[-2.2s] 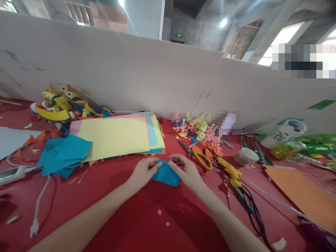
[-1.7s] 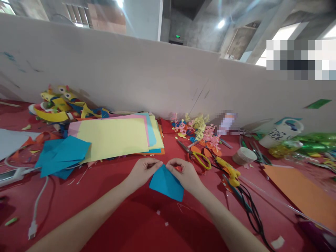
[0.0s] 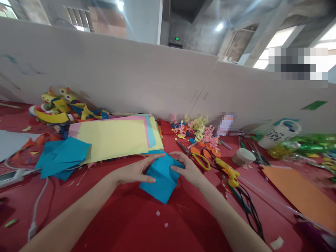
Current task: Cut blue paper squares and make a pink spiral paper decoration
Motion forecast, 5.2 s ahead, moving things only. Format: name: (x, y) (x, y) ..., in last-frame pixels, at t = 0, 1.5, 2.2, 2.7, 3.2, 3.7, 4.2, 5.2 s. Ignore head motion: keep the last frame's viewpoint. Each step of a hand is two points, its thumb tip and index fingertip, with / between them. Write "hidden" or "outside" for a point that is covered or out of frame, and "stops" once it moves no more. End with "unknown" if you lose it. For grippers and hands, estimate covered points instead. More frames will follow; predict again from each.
blue paper sheet: (162, 178) (138, 155) (144, 162) (142, 163) (142, 162) (142, 165) (148, 170) (149, 172)
red and yellow handled scissors: (193, 155) hidden (176, 179) (174, 179) (173, 179) stops
left hand: (155, 181)/(164, 155) (136, 158)/(142, 138) (139, 165)/(149, 144) (137, 165)/(147, 144) (136, 165)/(146, 143) (137, 168)/(148, 144) (142, 173)/(153, 147) (144, 176)/(156, 149)

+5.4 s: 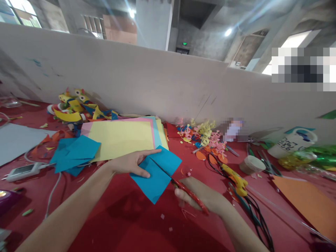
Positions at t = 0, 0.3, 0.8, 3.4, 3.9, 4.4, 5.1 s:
blue paper sheet: (156, 174) (157, 176) (156, 176) hidden hidden (80, 139) (80, 139)
red and yellow handled scissors: (178, 185) (177, 185) (177, 183) (204, 167) (203, 163) stops
yellow paper sheet: (120, 138) (120, 138) (120, 138) (120, 138) (120, 138) (120, 138) (119, 128)
right hand: (173, 192)/(181, 201) (172, 193)/(176, 198) (174, 189)/(181, 197) (206, 170)/(209, 169) (196, 165)/(200, 167) (194, 165)/(197, 167) (179, 166)/(176, 166)

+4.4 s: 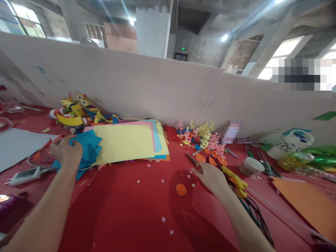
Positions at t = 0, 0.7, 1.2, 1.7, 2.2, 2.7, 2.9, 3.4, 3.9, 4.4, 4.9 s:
pink paper sheet: (152, 137) (152, 137) (152, 137) (152, 137) (150, 135) (147, 127) (146, 128) (141, 123) (150, 123) (150, 124) (150, 126)
yellow paper sheet: (121, 143) (119, 137) (118, 138) stops
light blue paper sheet: (158, 141) (158, 141) (158, 141) (158, 141) (156, 136) (147, 138) (147, 140) (144, 138) (147, 140) (149, 141) (149, 143)
right hand: (194, 168)/(197, 170) (179, 169)/(176, 168) (153, 150)/(150, 147) (157, 148)/(156, 144) (147, 145)/(147, 143) (151, 140)/(150, 138) (153, 146)/(156, 141) (154, 147)/(155, 143) (163, 146)/(163, 141) (165, 145)/(165, 144) unknown

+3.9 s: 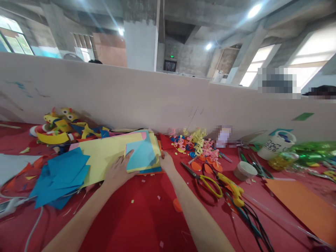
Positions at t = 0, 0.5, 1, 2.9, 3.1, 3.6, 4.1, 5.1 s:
pink paper sheet: (143, 137) (143, 137) (143, 138) (142, 157) (139, 156) (139, 155) (140, 155) (166, 156)
yellow paper sheet: (106, 155) (107, 155) (107, 154) (108, 153) (108, 153) (108, 154) (108, 154) (116, 152)
light blue paper sheet: (141, 154) (143, 154) (144, 156) (149, 146) (149, 146) (149, 146) (149, 146) hidden
left hand: (137, 169)/(132, 150) (137, 168)/(135, 154) (137, 169)/(136, 154) (130, 163)/(132, 163) (124, 161)/(126, 160) (123, 161)/(125, 159) (123, 161)/(125, 159) (123, 154)/(140, 159)

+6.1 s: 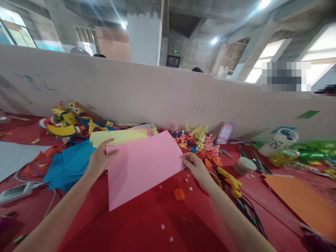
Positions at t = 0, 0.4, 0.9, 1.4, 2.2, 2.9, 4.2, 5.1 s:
pink paper sheet: (144, 166) (139, 182) (139, 178) (139, 178) (139, 178) (140, 174) (135, 142) (134, 142)
left hand: (121, 149)/(117, 140) (162, 207)/(167, 195) (156, 203)/(159, 205) (157, 202)/(159, 204) (156, 202)/(157, 204) (150, 198)/(157, 198) (128, 152)/(129, 148) (109, 153)/(110, 152)
right hand: (183, 159)/(182, 157) (178, 185)/(175, 180) (185, 198)/(181, 190) (177, 205)/(173, 201) (189, 182)/(186, 177) (192, 178)/(189, 176) (184, 184)/(182, 183) (187, 178)/(185, 177)

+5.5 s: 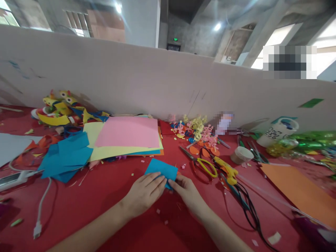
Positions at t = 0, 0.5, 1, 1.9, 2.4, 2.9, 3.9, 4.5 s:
small blue paper rectangle: (162, 172) (162, 173) (158, 170) (164, 185) (158, 171) (154, 168) stops
left hand: (161, 189)/(168, 181) (165, 180)/(166, 183) (165, 179)/(165, 176) (156, 167)/(166, 176) (165, 181)/(168, 173) (161, 173)/(161, 172) (161, 176)/(162, 177) (161, 177)/(163, 178)
right hand: (169, 179)/(166, 182) (172, 175)/(171, 179) (170, 177)/(171, 179) (177, 174)/(180, 174) (173, 179)/(177, 180) (172, 179)/(171, 177) (172, 176)/(170, 179) (169, 179)/(169, 179)

